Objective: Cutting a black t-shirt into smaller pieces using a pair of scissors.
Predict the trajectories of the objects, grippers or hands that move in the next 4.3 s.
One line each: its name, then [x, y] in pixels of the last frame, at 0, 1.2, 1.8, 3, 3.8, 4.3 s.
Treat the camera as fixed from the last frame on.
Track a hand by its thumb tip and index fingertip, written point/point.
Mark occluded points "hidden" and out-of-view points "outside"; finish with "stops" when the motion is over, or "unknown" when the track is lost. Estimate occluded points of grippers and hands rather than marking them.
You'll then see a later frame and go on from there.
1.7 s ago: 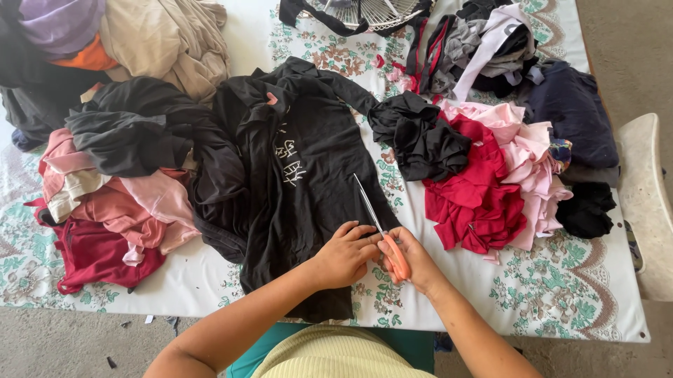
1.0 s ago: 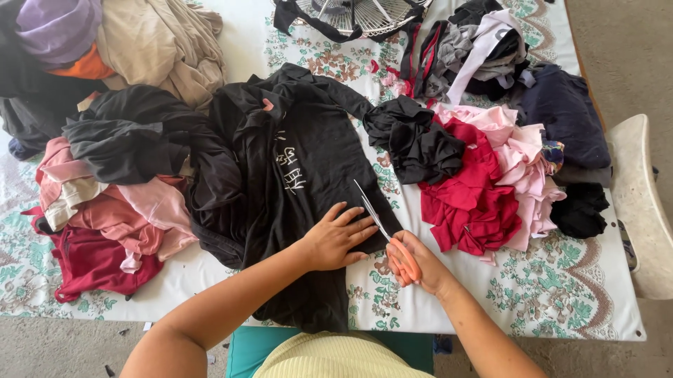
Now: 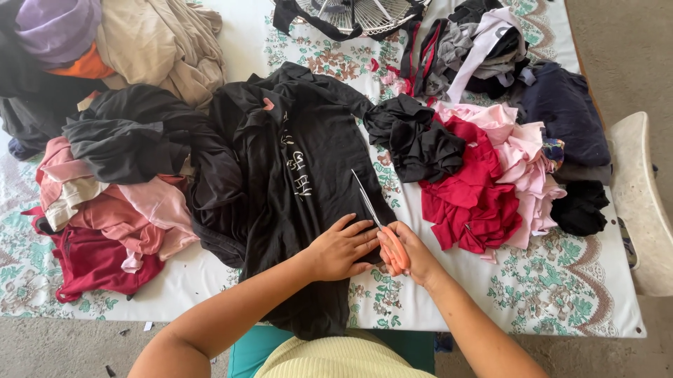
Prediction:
orange-handled scissors: [383, 231] [385, 236] [382, 229] [385, 237] [386, 235] [396, 257]
black t-shirt with white characters: [303, 196] [306, 201] [307, 202] [310, 212] [312, 216] [316, 228]
left hand: [371, 268]/[381, 237] [368, 258]/[378, 231] [367, 266]/[380, 239] [365, 263]/[377, 229] [366, 248]/[372, 236] [348, 250]/[348, 214]
right hand: [381, 231]/[384, 234] [383, 237]/[386, 240] [381, 226]/[384, 231] [382, 238]/[386, 241] [384, 238]/[385, 240] [395, 264]/[393, 245]

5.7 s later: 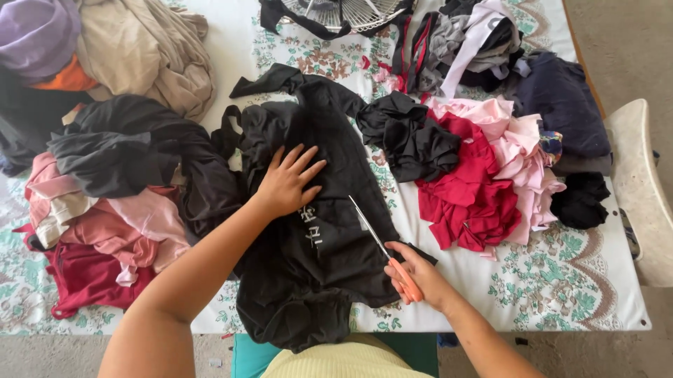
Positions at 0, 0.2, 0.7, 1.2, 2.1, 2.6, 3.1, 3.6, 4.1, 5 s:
orange-handled scissors: [389, 258] [388, 259] [387, 260] [384, 249] [379, 241] [376, 237] [375, 233] [375, 233] [379, 242] [373, 235]
black t-shirt with white characters: [310, 223] [310, 222] [309, 216] [310, 225] [312, 225] [312, 226] [312, 226] [312, 229] [312, 235] [310, 240]
left hand: [318, 189]/[322, 159] [319, 194]/[316, 160] [344, 162]/[334, 130] [360, 270]/[366, 253] [367, 274]/[378, 229] [366, 277]/[376, 235] [366, 279]/[375, 238] [360, 263]/[370, 225] [363, 280]/[373, 243] [358, 271]/[366, 234]
right hand: [390, 271]/[384, 247] [392, 274]/[384, 247] [385, 267]/[381, 245] [387, 251]/[381, 248] [379, 243]/[379, 239] [373, 240]/[374, 236] [371, 234]/[373, 233] [373, 233]/[373, 234] [375, 242]/[375, 241] [375, 234]/[374, 238]

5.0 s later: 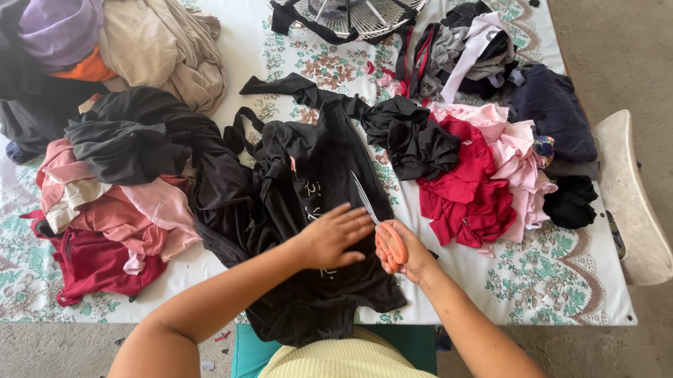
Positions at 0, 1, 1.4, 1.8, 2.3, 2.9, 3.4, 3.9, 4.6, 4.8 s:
orange-handled scissors: [379, 226] [382, 236] [384, 236] [383, 239] [383, 236] [384, 232] [384, 233] [383, 237] [374, 220] [373, 217]
left hand: [364, 259]/[372, 225] [365, 247]/[371, 230] [317, 191]/[312, 177] [320, 153]/[305, 138] [311, 133]/[296, 127] [320, 111]/[316, 104] [351, 176]/[341, 135] [348, 214]/[333, 169] [362, 259]/[374, 225] [361, 246]/[372, 215]
right hand: [381, 224]/[379, 229] [379, 239]/[379, 236] [381, 240]/[380, 232] [379, 241]/[378, 233] [380, 238]/[380, 229] [382, 234]/[377, 230] [383, 235]/[378, 231] [384, 240]/[378, 233] [374, 222]/[374, 221] [372, 219]/[373, 218]

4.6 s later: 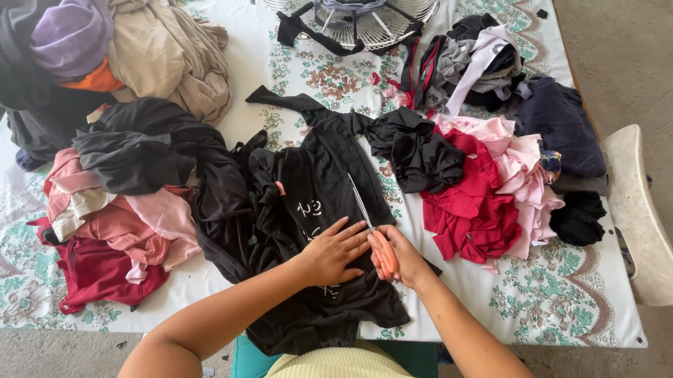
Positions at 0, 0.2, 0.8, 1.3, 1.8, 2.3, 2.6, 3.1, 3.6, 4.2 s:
orange-handled scissors: [373, 233] [372, 231] [378, 234] [382, 230] [384, 230] [382, 231] [380, 231] [375, 224] [372, 219] [370, 212]
left hand: [362, 274]/[373, 239] [360, 260]/[371, 229] [365, 266]/[377, 233] [366, 274]/[381, 239] [344, 209]/[336, 176] [340, 214]/[324, 180] stops
right hand: [374, 236]/[374, 234] [371, 233]/[372, 231] [377, 237]/[377, 235] [381, 230]/[381, 233] [382, 231]/[380, 230] [379, 233]/[378, 230] [378, 232]/[377, 228] [372, 226]/[372, 229] [370, 222]/[371, 225] [368, 212]/[369, 218]

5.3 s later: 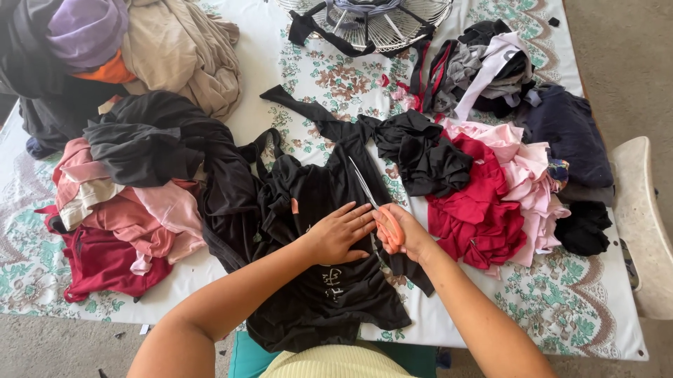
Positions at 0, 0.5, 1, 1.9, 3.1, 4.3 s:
orange-handled scissors: [377, 209] [376, 200] [376, 194] [376, 190] [384, 181] [416, 211]
short strip of black fabric: hidden hidden hidden [405, 260] [405, 260] [397, 221]
left hand: [367, 256]/[377, 218] [366, 261]/[377, 222] [367, 262]/[377, 221] [366, 265]/[377, 226] [369, 270]/[378, 233] [394, 235]/[397, 221]
right hand: [375, 210]/[377, 216] [376, 198]/[374, 207] [379, 191]/[373, 205] [380, 184]/[374, 199] [392, 180]/[373, 189] [384, 236]/[407, 209]

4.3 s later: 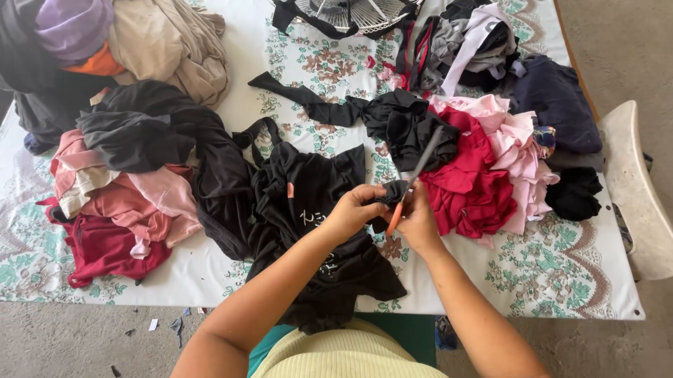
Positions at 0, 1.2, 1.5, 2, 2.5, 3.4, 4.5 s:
orange-handled scissors: [409, 187] [414, 212] [392, 200] [370, 167] [369, 183] [408, 254] [400, 247]
black t-shirt with white characters: [314, 226] [312, 184] [310, 178] [304, 166] [304, 173] [307, 168] [301, 150]
left hand: [388, 211]/[391, 197] [330, 135]/[320, 111] [358, 203]/[346, 170] [350, 178]/[336, 147] [342, 282]/[357, 237] [367, 229]/[362, 221] [350, 195]/[351, 187]
right hand: [379, 213]/[400, 185] [421, 231]/[410, 201] [391, 215]/[390, 195] [369, 175]/[372, 168] [368, 197]/[371, 182] [414, 258]/[404, 254] [410, 241]/[396, 269]

